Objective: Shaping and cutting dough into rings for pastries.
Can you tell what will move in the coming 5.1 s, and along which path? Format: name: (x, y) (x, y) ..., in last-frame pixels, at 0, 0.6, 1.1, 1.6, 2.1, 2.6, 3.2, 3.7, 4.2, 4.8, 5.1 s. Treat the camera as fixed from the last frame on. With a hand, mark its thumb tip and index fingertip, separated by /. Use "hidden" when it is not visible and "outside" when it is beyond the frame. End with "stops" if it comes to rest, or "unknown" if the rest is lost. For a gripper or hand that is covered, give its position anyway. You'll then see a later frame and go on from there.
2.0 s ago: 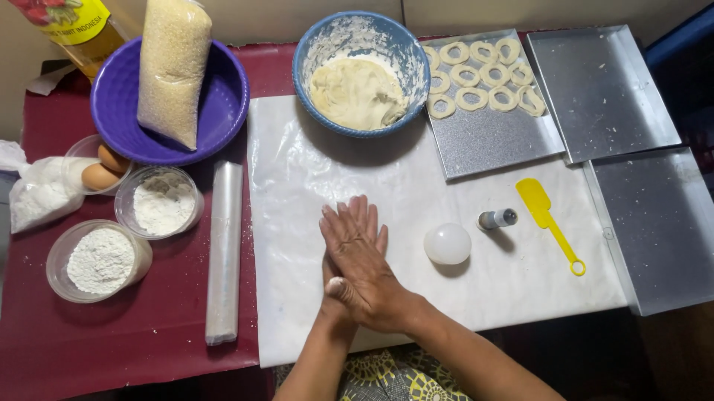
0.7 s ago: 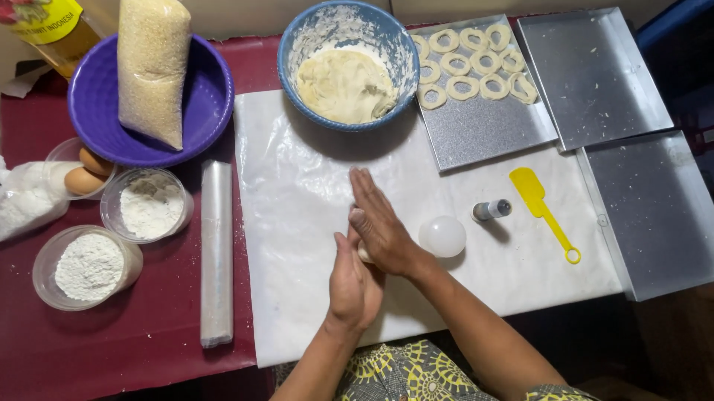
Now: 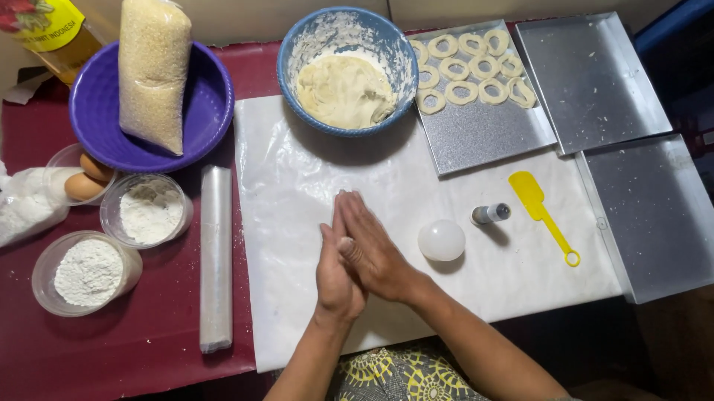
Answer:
small piece of dough: hidden hidden hidden (355, 251) (354, 250) (354, 249) (371, 224) (371, 233) (371, 235) (367, 244) (358, 237)
left hand: (310, 227)/(334, 194) (313, 226)/(331, 187) (314, 226)/(338, 195) (326, 214)/(364, 186) (319, 216)/(346, 185) (307, 209)/(334, 182) (371, 230)/(372, 218) (371, 245)/(368, 224) (355, 233)/(361, 225) (358, 231)/(361, 237) (343, 226)/(351, 231)
right hand: (339, 253)/(338, 199) (327, 257)/(329, 199) (340, 238)/(341, 188) (354, 216)/(344, 166) (331, 248)/(332, 187) (355, 261)/(344, 205) (374, 227)/(368, 220) (384, 223)/(375, 214) (381, 237)/(374, 230) (370, 239)/(368, 237) (388, 230)/(376, 220)

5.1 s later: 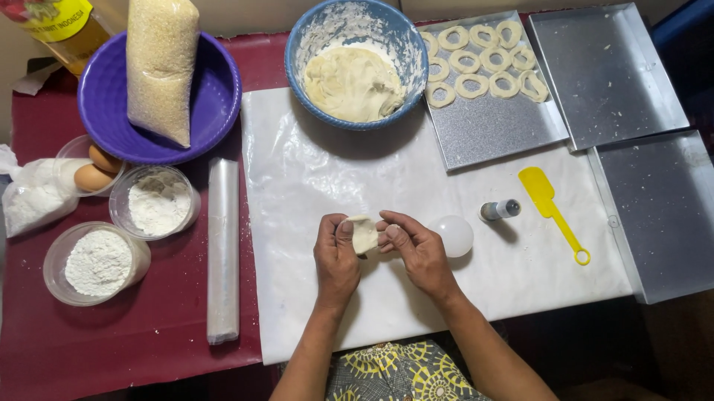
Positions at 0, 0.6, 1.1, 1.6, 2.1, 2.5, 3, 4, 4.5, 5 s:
round white plastic cup: (452, 236) (467, 228) stops
left hand: (348, 222)/(355, 227) (349, 224)/(355, 227) (364, 235)/(368, 229) (364, 236)/(370, 235) (357, 219)/(362, 226) (362, 220)/(366, 224) (358, 215)/(362, 219) (357, 210)/(366, 214) (349, 209)/(352, 213) (355, 213)/(352, 217)
right hand: (393, 227)/(381, 217) (372, 247)/(369, 240) (381, 245)/(375, 235) (382, 222)/(376, 219) (373, 235)/(370, 228) (378, 218)/(372, 221) (386, 244)/(385, 240) (367, 223)/(360, 224) (375, 211)/(370, 215) (377, 201)/(375, 213)

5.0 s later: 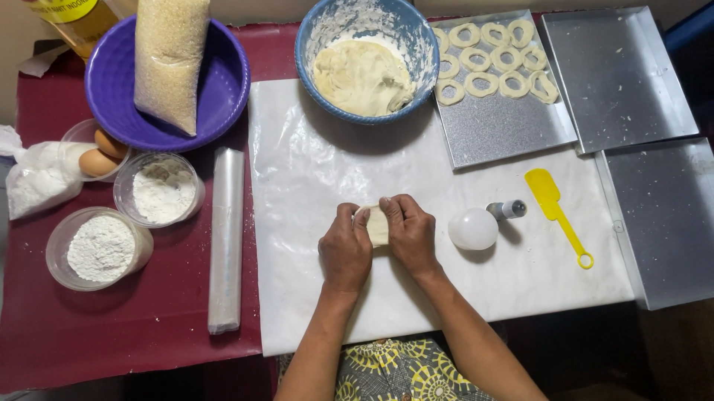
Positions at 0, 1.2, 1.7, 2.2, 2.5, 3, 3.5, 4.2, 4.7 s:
plastic-wrapped rolling pin: (226, 241) (224, 235) (264, 243) (362, 230) (384, 231) (375, 202) (377, 219) (382, 252) (383, 241)
left hand: (363, 208)/(359, 213) (249, 262)/(205, 247) (263, 292)/(231, 265) (339, 261)/(333, 227) (358, 251)/(360, 217) (346, 164)/(327, 141) (355, 213)/(322, 177) (359, 274)/(335, 235) (363, 240)/(340, 203)
right hand: (386, 197)/(383, 209) (397, 204)/(396, 202) (421, 216)/(418, 215) (449, 225)/(447, 222) (406, 226)/(408, 210) (389, 172)/(408, 146) (394, 211)/(416, 172) (406, 270)/(426, 225) (399, 237)/(417, 197)

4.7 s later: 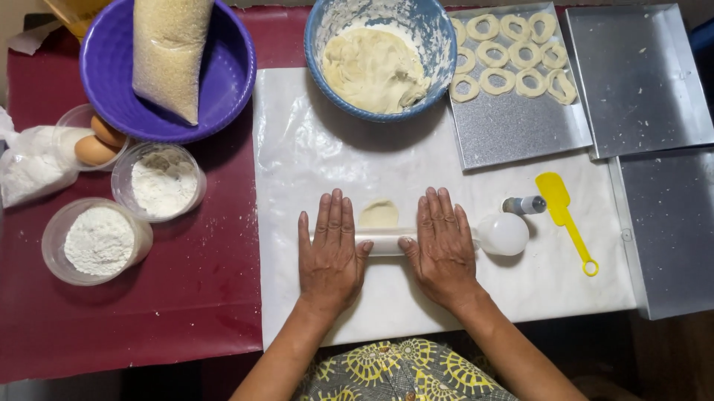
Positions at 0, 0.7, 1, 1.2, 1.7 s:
plastic-wrapped rolling pin: (387, 242) (390, 192) (394, 186) (399, 190) (398, 168)
left hand: (367, 240)/(344, 200) (371, 136)/(352, 131) (372, 136)/(356, 149) (372, 205)/(366, 178) (362, 169)/(376, 140)
right hand: (404, 237)/(424, 196) (409, 160)/(423, 161) (421, 139)/(434, 160) (429, 136)/(438, 157) (418, 197)/(426, 168)

